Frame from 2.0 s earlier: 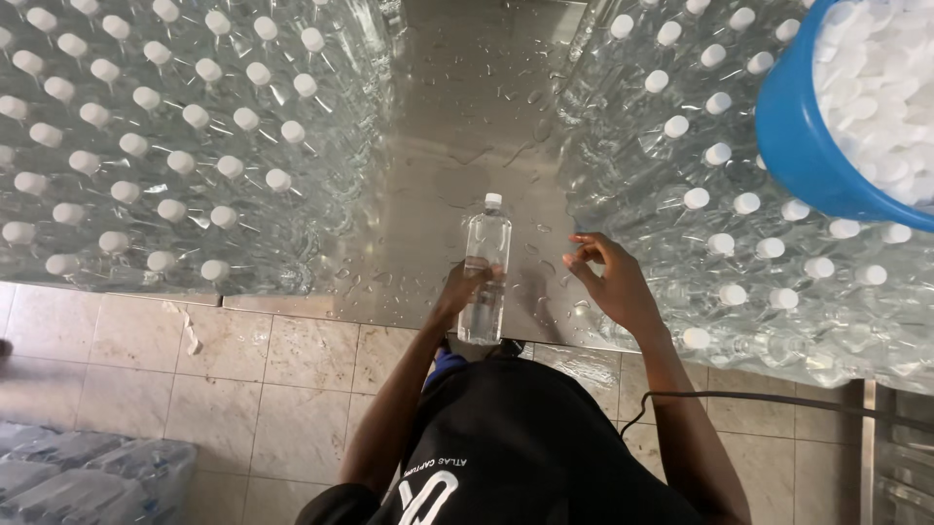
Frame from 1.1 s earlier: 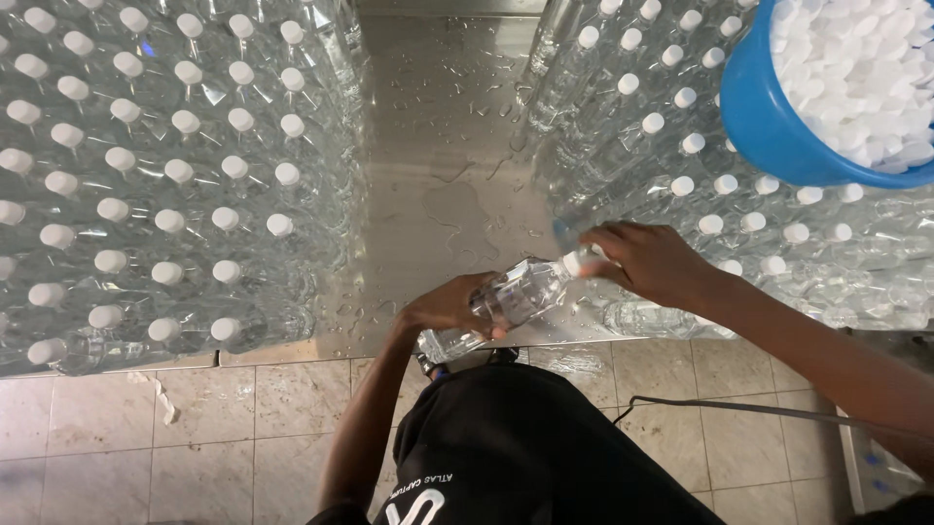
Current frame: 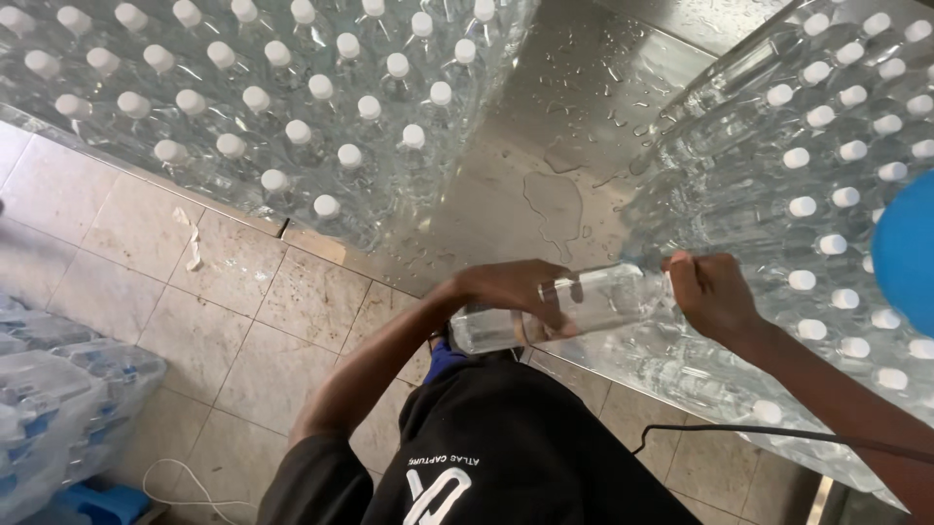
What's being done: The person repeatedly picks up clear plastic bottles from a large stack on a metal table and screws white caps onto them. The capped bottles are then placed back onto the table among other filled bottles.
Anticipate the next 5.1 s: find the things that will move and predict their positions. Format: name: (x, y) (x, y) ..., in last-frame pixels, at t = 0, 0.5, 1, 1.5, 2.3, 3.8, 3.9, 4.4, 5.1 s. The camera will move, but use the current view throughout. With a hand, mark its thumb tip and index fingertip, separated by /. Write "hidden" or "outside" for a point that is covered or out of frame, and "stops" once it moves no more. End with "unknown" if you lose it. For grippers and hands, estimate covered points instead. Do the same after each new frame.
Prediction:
clear bottle with white cap: (562, 308) (505, 282) (402, 221) (395, 202) stops
clear bottle with white cap: hidden hidden hidden hidden (678, 362) (548, 319) (552, 321) (551, 330) (530, 331)
left hand: (570, 332)/(576, 297) (510, 310)/(514, 258) (434, 245)/(393, 230) (449, 266)/(437, 255) (629, 408)/(675, 324) (529, 332)/(565, 314) (530, 336)/(567, 316) (527, 339)/(572, 326) (508, 337)/(545, 325)
right hand: (672, 255)/(685, 300) (569, 256)/(585, 279) (389, 196)/(398, 181) (581, 279)/(586, 261) (691, 375)/(713, 363) (643, 297)/(647, 300) (652, 285)/(668, 324) (651, 329)/(662, 326) (623, 325)/(642, 311)

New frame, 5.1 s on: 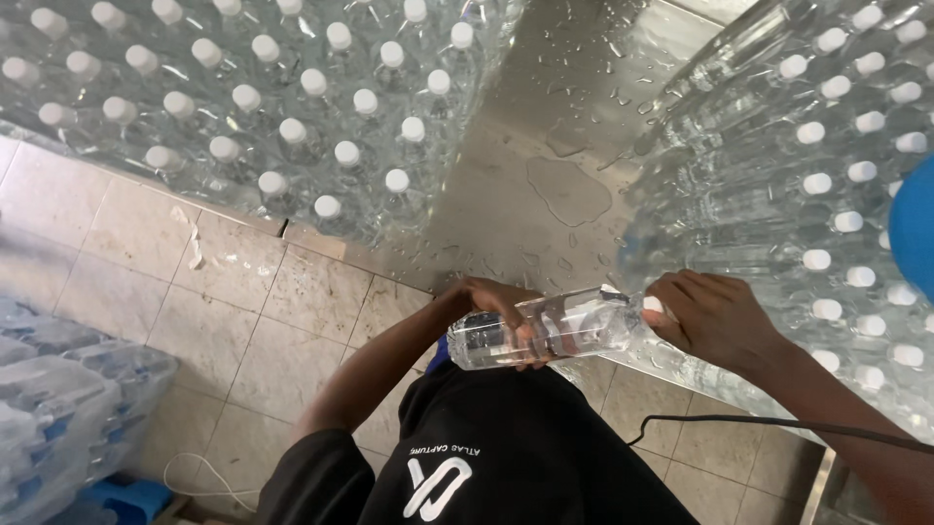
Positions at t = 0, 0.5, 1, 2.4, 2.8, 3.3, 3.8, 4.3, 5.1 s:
clear bottle with white cap: (547, 327) (502, 302) (444, 265) (388, 244) stops
clear bottle with white cap: hidden hidden hidden (785, 118) (785, 118) (765, 105) (613, 186) (601, 214) (612, 267)
left hand: (524, 333)/(560, 319) (491, 334)/(514, 292) (453, 293)/(443, 244) (642, 289)/(628, 259) (685, 126)/(685, 60) (727, 128)/(713, 70) (593, 169)/(604, 177) (602, 227)/(600, 217) (606, 303)/(615, 268)
right hand: (644, 319)/(662, 304) (589, 259)/(610, 290) (487, 243)/(499, 249) (852, 345)/(832, 342) (861, 413)/(836, 400) (805, 404)/(786, 396) (699, 320)/(682, 323) (698, 270)/(696, 255) (687, 261)/(696, 283)

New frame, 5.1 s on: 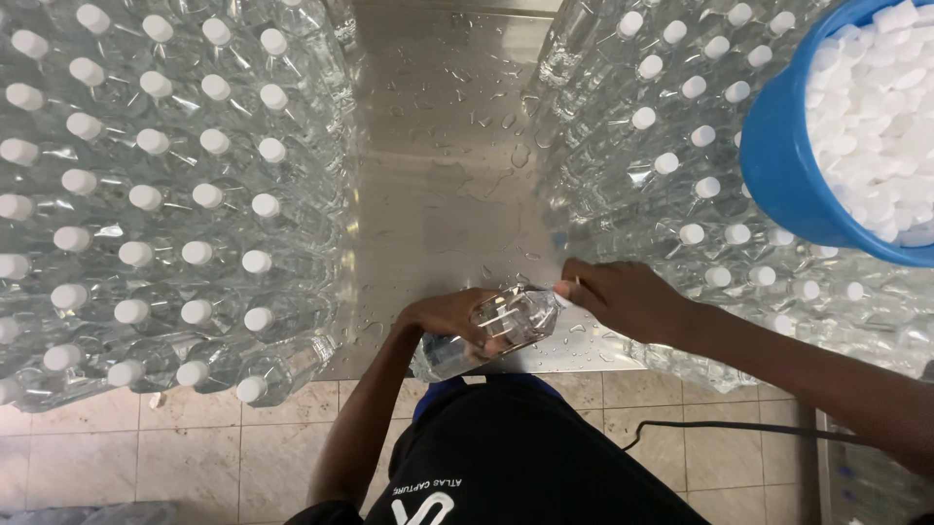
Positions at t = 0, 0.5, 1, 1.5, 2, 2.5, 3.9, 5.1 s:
clear bottle with white cap: (489, 330) (487, 344) (474, 336) (448, 225) outside outside stops
clear bottle with white cap: hidden hidden hidden hidden hidden hidden (463, 253) (471, 316)
left hand: (505, 357)/(517, 303) (492, 354)/(510, 314) (506, 348)/(514, 308) (488, 240)/(449, 193) (447, 287)/(408, 249) (451, 297)/(431, 268) (487, 261)/(468, 244) (479, 355)/(486, 275)
right hand: (564, 290)/(584, 303) (565, 306)/(568, 310) (543, 258)/(568, 276) (484, 168)/(487, 166) outside outside (527, 168)/(523, 161) (538, 279)/(533, 254)

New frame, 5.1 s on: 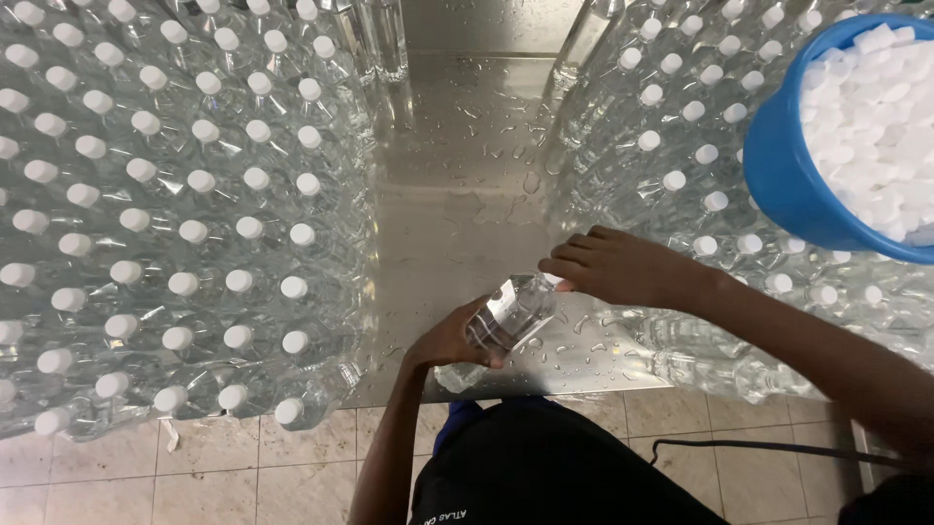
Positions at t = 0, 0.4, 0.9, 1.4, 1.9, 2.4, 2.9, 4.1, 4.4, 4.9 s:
clear bottle with white cap: (496, 330) (505, 341) (478, 332) (486, 334) (497, 355) (508, 388) (502, 313) (375, 68) stops
clear bottle with white cap: hidden hidden hidden hidden hidden hidden hidden hidden (603, 109) (536, 167)
left hand: (507, 368)/(507, 291) (511, 381)/(516, 304) (499, 332)/(485, 314) (504, 349)/(502, 314) (502, 395)/(520, 330) (482, 407)/(542, 390) (511, 338)/(491, 281) (466, 334)/(445, 306) (473, 332)/(456, 306) (510, 310)/(472, 261)
right hand: (560, 289)/(553, 267) (568, 291)/(588, 285) (584, 290)/(589, 276) (549, 266)/(544, 246) (567, 299)/(550, 281) (579, 347)/(584, 324) (546, 259)/(560, 270) (555, 53)/(586, 54) (621, 73)/(637, 58) (558, 156)/(569, 131)

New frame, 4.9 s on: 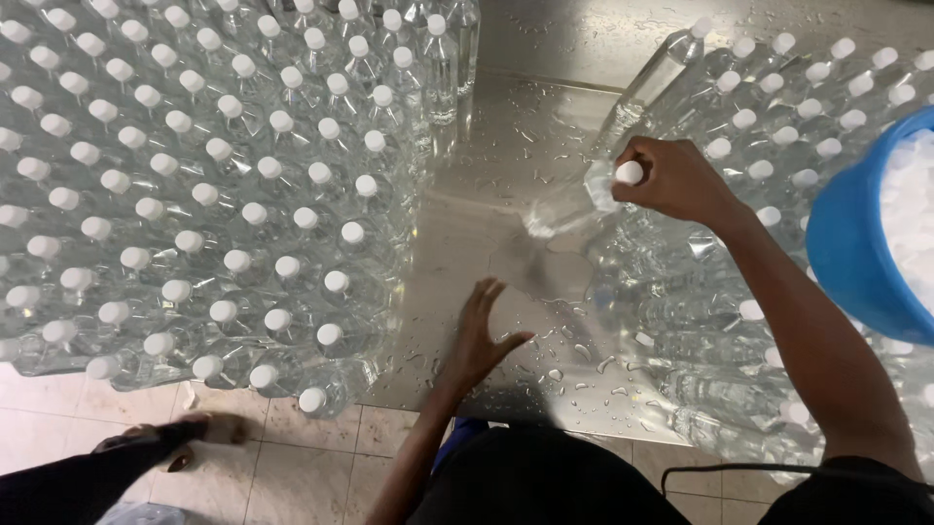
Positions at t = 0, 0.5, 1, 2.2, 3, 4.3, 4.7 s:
clear bottle with white cap: (581, 201) (528, 318) (529, 329) (526, 376) (527, 397) (517, 367) (488, 269)
left hand: (532, 337)/(503, 283) (543, 320)/(539, 302) (549, 343)/(542, 317) (534, 409)/(546, 361) (521, 429)/(548, 381) (538, 383)/(529, 343) (509, 291)/(472, 242)
right hand: (606, 196)/(621, 173) (593, 243)/(592, 229) (620, 303)/(613, 290) (600, 336)/(593, 305) (612, 366)/(615, 355) (580, 301)/(598, 317) (513, 206)/(518, 212)

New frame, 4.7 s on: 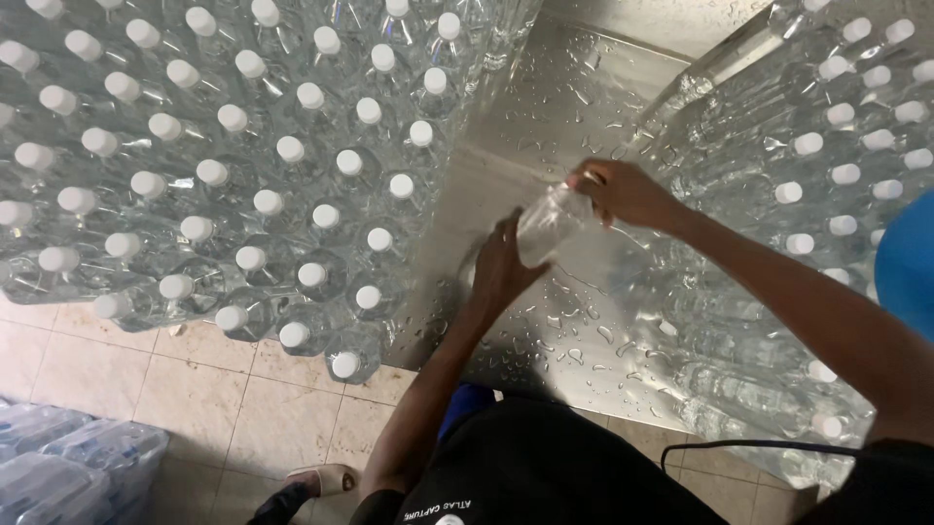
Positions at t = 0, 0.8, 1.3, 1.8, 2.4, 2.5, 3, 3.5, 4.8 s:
clear bottle with white cap: (528, 242) (508, 56) (508, 56) (508, 56) hidden hidden hidden hidden hidden
clear bottle with white cap: (722, 61) (722, 61) (732, 57) (620, 227) (613, 381) (621, 383) (608, 370) (619, 357) (642, 359)
left hand: (550, 269)/(518, 211) (505, 322)/(488, 287) (512, 341)/(499, 313) (621, 299)/(584, 213) (595, 409)/(624, 348) (603, 410)/(632, 354) (601, 388)/(619, 344) (634, 398)/(650, 342) (661, 399)/(669, 353)
right hand: (573, 179)/(572, 185) (675, 35)/(688, 30) (775, 16)/outside (669, 207)/(679, 188) (658, 413)/(653, 398) (656, 419)/(660, 416) (646, 398)/(651, 391) outside outside

